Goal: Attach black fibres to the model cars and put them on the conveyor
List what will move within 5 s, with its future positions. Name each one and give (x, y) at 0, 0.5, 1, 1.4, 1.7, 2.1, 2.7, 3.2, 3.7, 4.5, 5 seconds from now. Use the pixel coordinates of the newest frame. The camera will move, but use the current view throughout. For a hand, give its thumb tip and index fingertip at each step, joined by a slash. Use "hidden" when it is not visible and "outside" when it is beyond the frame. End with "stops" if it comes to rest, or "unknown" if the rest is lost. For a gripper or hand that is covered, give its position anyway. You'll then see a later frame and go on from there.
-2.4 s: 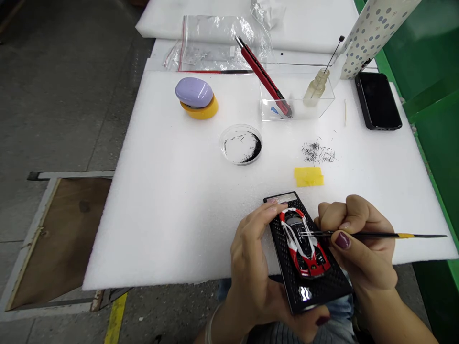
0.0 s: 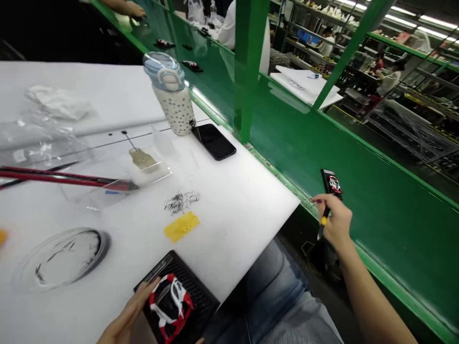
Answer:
black tweezers with yellow band: (325, 218) (328, 186) (286, 175) (188, 216) (177, 228) (179, 230) (203, 209) (209, 206) (207, 207) (187, 251) (190, 250)
red and white model car on black base: hidden outside hidden hidden hidden outside outside (97, 343) outside (124, 325) (134, 319)
red and white model car on black base: (332, 183) (318, 177) (260, 166) stops
right hand: (315, 200)/(313, 202) (318, 182)/(329, 182) (270, 163)/(268, 171) (151, 253)/(157, 253) (142, 270)/(161, 258) (146, 269)/(164, 261) (166, 231)/(190, 225) (175, 227)/(194, 222) (170, 229)/(193, 222) (158, 273)/(190, 267) (163, 272)/(190, 267)

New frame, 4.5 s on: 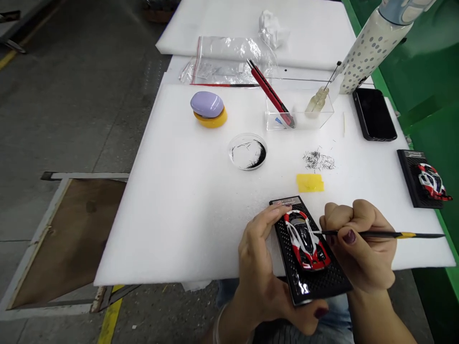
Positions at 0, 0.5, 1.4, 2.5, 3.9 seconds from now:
black tweezers with yellow band: (382, 234) (376, 232) (378, 232) (402, 276) (337, 284)
red and white model car on black base: (308, 247) (309, 245) (310, 246) (363, 255) hidden
red and white model car on black base: (425, 179) (425, 179) (425, 179) (425, 179) (302, 245)
left hand: (350, 332)/(278, 212) (347, 327)/(278, 213) (342, 316)/(279, 215) (372, 269)/(321, 219) (265, 246)/(268, 249)
right hand: (342, 228)/(354, 243) (335, 227)/(347, 241) (336, 228)/(349, 242) (351, 255)/(371, 259) (308, 261)/(334, 261)

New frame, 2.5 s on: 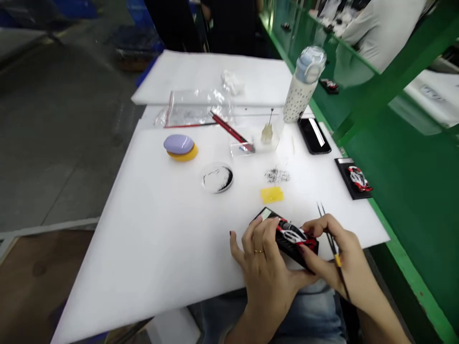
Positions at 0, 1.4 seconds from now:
black tweezers with yellow band: (334, 250) (294, 272)
red and white model car on black base: (290, 237) outside
red and white model car on black base: (355, 178) (264, 248)
left hand: (320, 254)/(277, 221) (233, 255)/(238, 258)
right hand: (302, 245)/(315, 244) (271, 260)/(288, 253)

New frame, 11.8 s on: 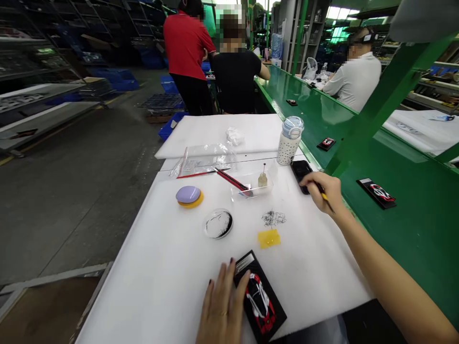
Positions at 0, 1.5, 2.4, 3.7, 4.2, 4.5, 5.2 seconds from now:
black tweezers with yellow band: (322, 192) (308, 287) (323, 234) (282, 180) (307, 188) (290, 195) (290, 199)
red and white model car on black base: hidden (261, 299) (261, 297) (260, 305) (262, 308) (257, 308) (252, 300)
glue needle with round black head: (264, 169) (283, 274) (292, 222) (267, 167) (259, 170) stops
right hand: (307, 182)/(302, 186) (280, 256)/(290, 278) (278, 210)/(288, 211) (263, 160)/(274, 171) (294, 168)/(274, 178) (269, 205)/(276, 207) (274, 206)/(282, 208)

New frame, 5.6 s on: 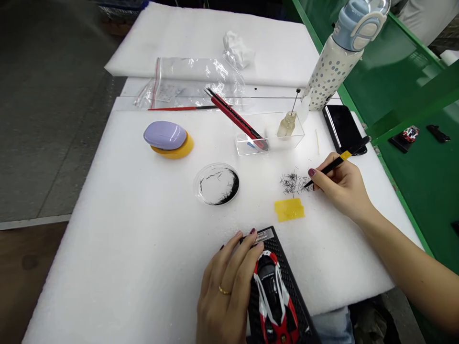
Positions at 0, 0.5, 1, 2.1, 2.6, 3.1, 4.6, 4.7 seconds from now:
black tweezers with yellow band: (336, 163) (335, 163) (340, 166) outside (406, 195) hidden (355, 157) (343, 151)
red and white model car on black base: (276, 294) (276, 295) (278, 298) hidden hidden (270, 279) (284, 287) (284, 287)
red and white model car on black base: hidden hidden hidden outside (382, 184) (386, 177) stops
red and white model car on black base: (405, 139) (405, 139) (405, 139) (405, 139) (405, 139) outside (400, 202) (400, 202)
left hand: (262, 305)/(259, 245) (269, 311)/(260, 246) (254, 290)/(260, 245) unknown
right hand: (303, 172)/(318, 177) (303, 169)/(315, 175) (307, 167)/(319, 174) outside (395, 189)/(405, 188) (424, 177)/(443, 179) (313, 169)/(309, 171) (309, 164)/(309, 170)

